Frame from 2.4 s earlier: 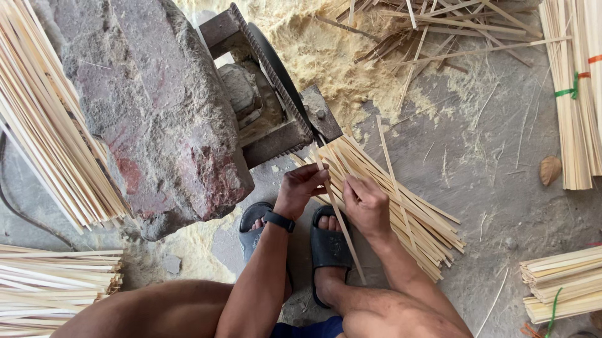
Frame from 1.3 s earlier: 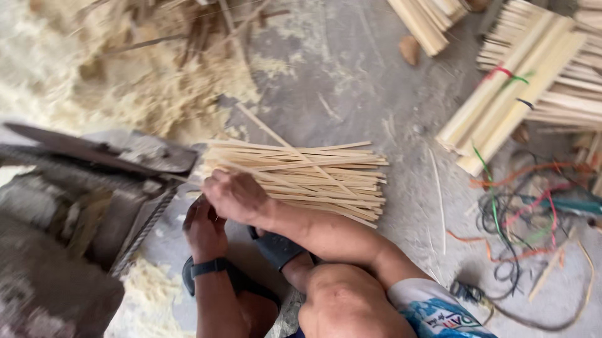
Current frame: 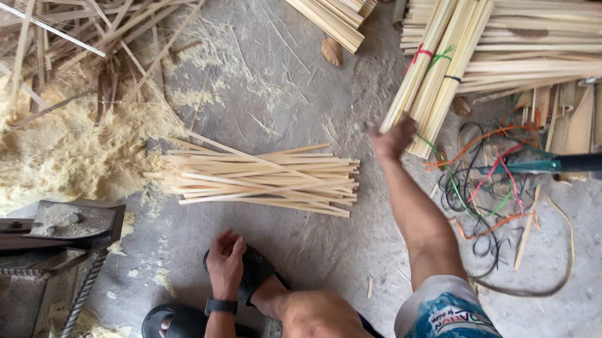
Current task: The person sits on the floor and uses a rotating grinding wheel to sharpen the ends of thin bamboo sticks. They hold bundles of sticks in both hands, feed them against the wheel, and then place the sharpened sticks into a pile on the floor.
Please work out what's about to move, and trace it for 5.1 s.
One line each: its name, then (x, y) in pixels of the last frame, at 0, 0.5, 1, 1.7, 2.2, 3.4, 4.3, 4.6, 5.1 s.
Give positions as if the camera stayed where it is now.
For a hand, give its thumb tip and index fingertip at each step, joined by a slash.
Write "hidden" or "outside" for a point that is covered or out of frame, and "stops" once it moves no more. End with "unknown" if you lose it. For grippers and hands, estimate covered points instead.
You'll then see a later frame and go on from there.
bundle of bamboo sticks: (418, 64) (400, 74) (222, 198) (238, 260) (238, 269) (221, 258) (222, 254) stops
red plastic tie: (420, 54) (405, 53) (240, 213) (260, 277) (404, 133) hidden hidden hidden hidden
single bamboo stick: hidden hidden hidden hidden hidden hidden hidden (103, 250) (158, 233)
left hand: (245, 227)/(234, 217) (238, 226)/(230, 216) (201, 180)/(203, 170) (242, 260)/(236, 254) (224, 289)/(232, 265) (145, 245)/(148, 234) (141, 250)/(135, 240) (141, 243)/(141, 236) (144, 244)/(137, 236)
right hand: (364, 110)/(415, 95) (391, 133)/(379, 113) (339, 206)/(334, 188) (291, 300)/(297, 299) (553, 182)/(551, 180) (167, 266)/(168, 252) (132, 242)/(136, 239) (98, 249)/(99, 244) (163, 237)/(157, 232)

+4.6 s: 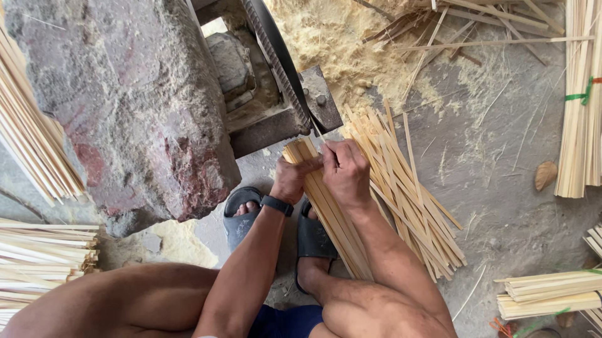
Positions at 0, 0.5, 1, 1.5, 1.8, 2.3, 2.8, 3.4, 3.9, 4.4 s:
single bamboo stick: (325, 143) (342, 163) hidden hidden hidden hidden hidden hidden hidden hidden
right hand: (323, 139)/(327, 136) (343, 171)/(342, 162) (323, 143)/(324, 135) (337, 171)/(335, 162) (323, 135)/(324, 125) (332, 153)/(332, 145) (339, 176)/(337, 170) (336, 187)/(339, 172) (326, 142)/(324, 138) (347, 168)/(347, 160)

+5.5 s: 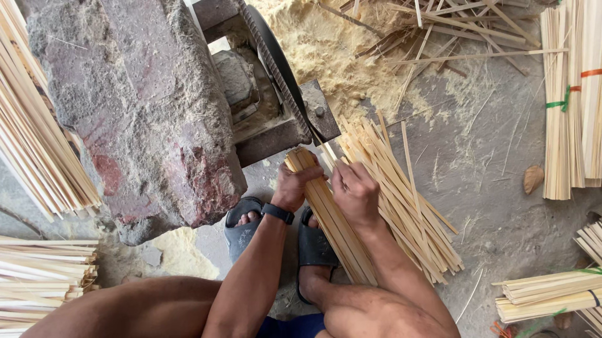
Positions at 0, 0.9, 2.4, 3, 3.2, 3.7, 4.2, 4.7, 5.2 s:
single bamboo stick: hidden hidden (317, 153) (325, 133) hidden hidden hidden hidden hidden
right hand: (330, 162)/(330, 153) (327, 145)/(327, 135) (325, 146)/(323, 144) (336, 154)/(336, 146) (342, 173)/(340, 165) (344, 184)/(353, 170) (328, 153)/(328, 146) (337, 163)/(336, 157) (342, 181)/(340, 176)

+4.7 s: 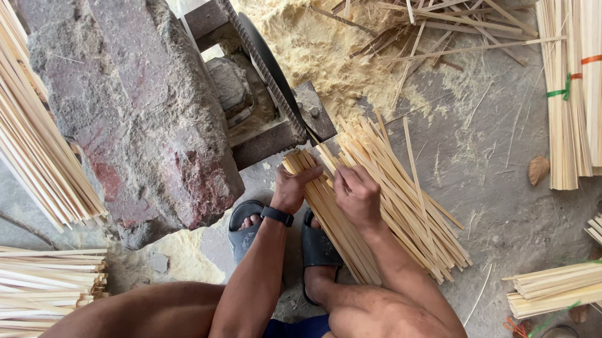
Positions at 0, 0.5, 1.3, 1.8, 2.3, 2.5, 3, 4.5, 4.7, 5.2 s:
bundle of bamboo sticks: (331, 217) (333, 218) (331, 219) (330, 217) (329, 209) (333, 210) (331, 212) (322, 225) (328, 232) (333, 220)
left hand: (321, 168)/(318, 160) (323, 167)/(317, 158) (323, 170)/(319, 159) (318, 168)/(312, 156) (319, 171)/(311, 159) (319, 173)/(316, 157) (322, 175)/(318, 158) (315, 182)/(310, 164) (317, 179)/(312, 168) (323, 172)/(318, 160)
right hand: (333, 163)/(332, 157) (339, 181)/(338, 175) (338, 171)/(337, 163) (337, 165)/(332, 160) (345, 198)/(349, 188) (337, 173)/(332, 175) (339, 194)/(347, 181) (314, 166)/(321, 172) (333, 191)/(337, 198) (343, 189)/(343, 182)

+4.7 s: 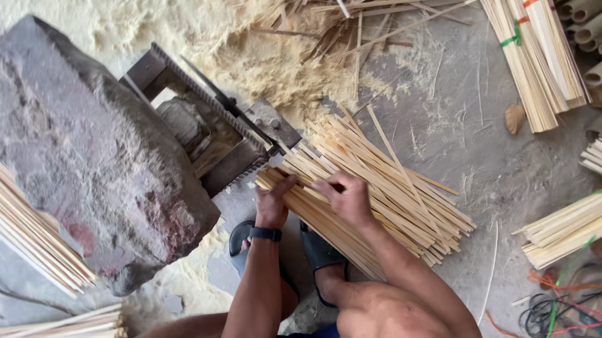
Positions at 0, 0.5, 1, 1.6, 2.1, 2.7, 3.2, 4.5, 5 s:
bundle of bamboo sticks: (318, 223) (320, 210) (317, 210) (317, 211) (316, 206) (318, 206) (316, 220) (320, 207) (318, 209)
left hand: (294, 174)/(289, 166) (299, 167)/(293, 157) (293, 163)/(290, 157) (295, 164)/(291, 158) (296, 163)/(293, 157) (294, 160)/(292, 153) (293, 170)/(287, 163) (296, 165)/(292, 155) (292, 163)/(290, 162)
right hand: (312, 182)/(319, 188) (323, 178)/(320, 171) (291, 143)/(294, 144) (319, 169)/(323, 150) (283, 139)/(282, 135) (308, 157)/(305, 150) (319, 189)/(326, 171) (321, 176)/(319, 173) (307, 155)/(308, 151)

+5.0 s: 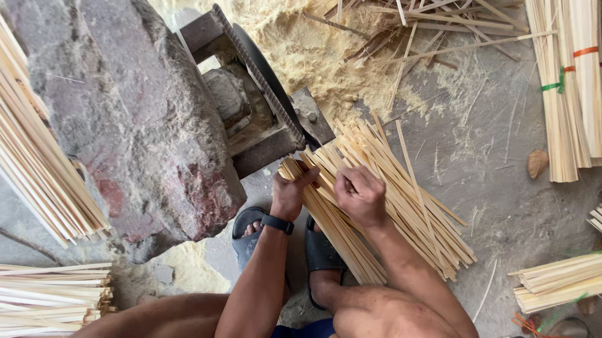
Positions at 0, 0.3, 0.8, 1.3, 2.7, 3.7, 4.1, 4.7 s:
single bamboo stick: hidden hidden hidden hidden (316, 146) (435, 196) hidden hidden
right hand: (335, 168)/(337, 165) (323, 159)/(322, 158) (340, 185)/(338, 181) (340, 175)/(341, 169) (318, 147)/(317, 143) (399, 174)/(396, 172) (369, 157)/(373, 142) (366, 207)/(365, 205)

